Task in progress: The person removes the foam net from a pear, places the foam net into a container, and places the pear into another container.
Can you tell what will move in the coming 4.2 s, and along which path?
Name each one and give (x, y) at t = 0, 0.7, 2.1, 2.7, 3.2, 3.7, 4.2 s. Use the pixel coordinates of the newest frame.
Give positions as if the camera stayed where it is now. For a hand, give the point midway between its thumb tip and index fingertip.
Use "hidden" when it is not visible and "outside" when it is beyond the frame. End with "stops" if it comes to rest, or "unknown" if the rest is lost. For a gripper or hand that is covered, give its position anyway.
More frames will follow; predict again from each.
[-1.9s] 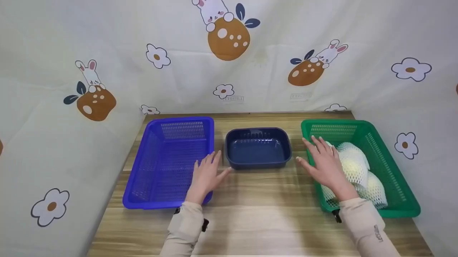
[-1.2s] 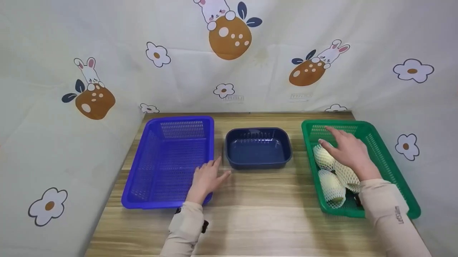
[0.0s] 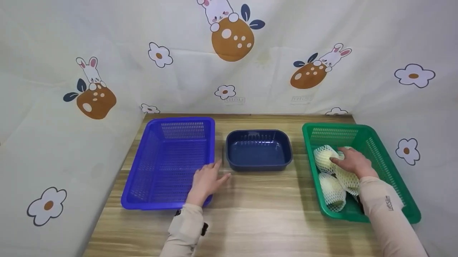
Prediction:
yellow pear: (348, 176) (349, 175) (349, 162) (314, 146) (278, 162) (261, 184) (260, 188)
white foam net: (348, 179) (349, 179) (349, 165) (313, 147) (276, 162) (260, 183) (258, 186)
right hand: (331, 156) (337, 168) (340, 159) (305, 145) (269, 166) (255, 190) (253, 194)

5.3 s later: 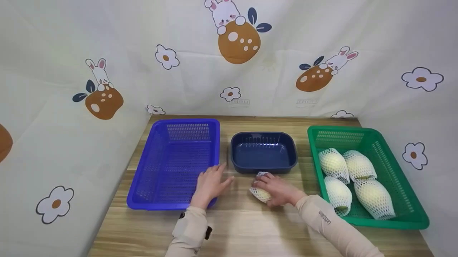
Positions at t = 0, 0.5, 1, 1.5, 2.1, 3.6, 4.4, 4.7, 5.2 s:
left hand: (226, 172) (227, 172) (228, 172) (240, 173) (256, 182) (264, 187) stops
right hand: (257, 197) (258, 196) (261, 192) (267, 189) (268, 190) (271, 191) (273, 192) (274, 191) (269, 189)

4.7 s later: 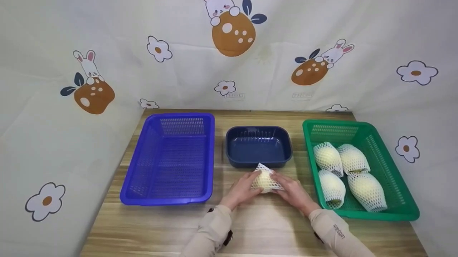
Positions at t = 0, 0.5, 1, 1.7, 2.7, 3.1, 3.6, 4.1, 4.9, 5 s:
yellow pear: (264, 181) (264, 182) (264, 183) (265, 183) (264, 184) (264, 184) (262, 185) (260, 186) (253, 178) (252, 175)
white foam net: (266, 179) (266, 181) (266, 182) (267, 183) (269, 184) (270, 184) (270, 186) (271, 188) (274, 173) (274, 169)
left hand: (259, 181) (260, 182) (255, 178) (254, 178) (259, 182) (260, 183) (260, 184) (258, 188) (252, 179) (250, 176)
right hand: (269, 185) (264, 184) (267, 187) (266, 186) (269, 186) (271, 185) (272, 186) (273, 186) (280, 173) (281, 170)

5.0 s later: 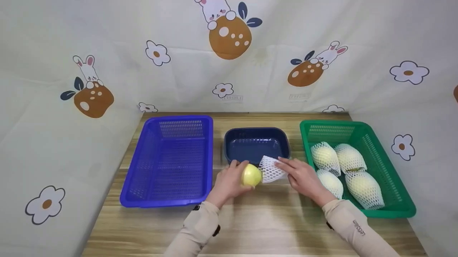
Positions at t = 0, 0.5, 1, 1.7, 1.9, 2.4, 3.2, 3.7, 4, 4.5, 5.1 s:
yellow pear: (250, 176) (233, 159) (215, 147) (198, 150) (195, 154) (191, 160) (189, 168) (190, 172) (191, 174) (191, 176) (190, 177)
white foam net: (272, 169) (272, 157) (272, 142) (273, 128) (272, 129) (267, 133) (261, 141) (260, 155) (260, 156) (267, 156) (267, 156)
left hand: (248, 177) (231, 161) (213, 149) (195, 152) (192, 155) (189, 160) (188, 168) (188, 171) (189, 172) (190, 174) (188, 176)
right hand: (279, 170) (280, 156) (279, 142) (279, 131) (278, 131) (272, 134) (265, 140) (264, 150) (261, 156) (259, 161) (262, 152)

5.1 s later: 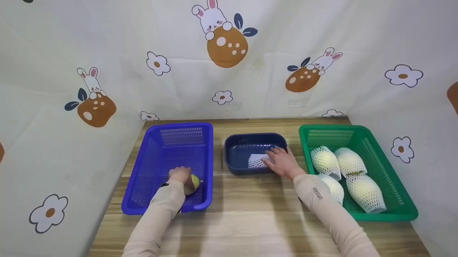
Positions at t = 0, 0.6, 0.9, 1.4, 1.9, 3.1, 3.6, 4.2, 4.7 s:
yellow pear: (331, 191) (331, 191) (331, 191) (331, 191) (331, 191) (328, 189) (328, 189) (329, 181) (311, 164)
white foam net: (333, 193) (333, 193) (333, 193) (333, 193) (333, 193) (328, 192) (328, 192) (330, 185) (310, 167)
left hand: (189, 183) (196, 165) (207, 153) (217, 159) (217, 164) stops
right hand: (261, 158) (277, 146) (287, 143) (302, 143) (312, 161) (318, 188) (318, 188) (322, 181) (304, 163)

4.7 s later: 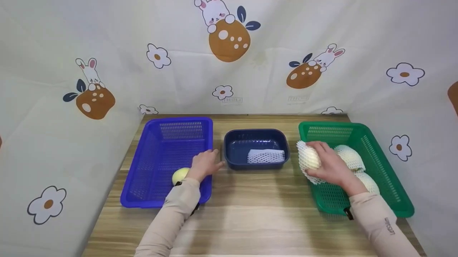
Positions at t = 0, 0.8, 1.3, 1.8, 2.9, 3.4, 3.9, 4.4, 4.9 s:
yellow pear: (311, 160) (263, 175) (259, 183) stops
white foam net: (311, 163) (262, 176) (258, 184) (256, 184) (254, 184) (255, 184) (256, 183) stops
left hand: (218, 160) (218, 160) (218, 160) (218, 160) (218, 160) (218, 161) (238, 167) (246, 179) (250, 183)
right hand: (304, 159) (258, 178) (254, 185) (252, 186) (250, 187) (250, 187) (256, 185) (259, 187) (256, 189)

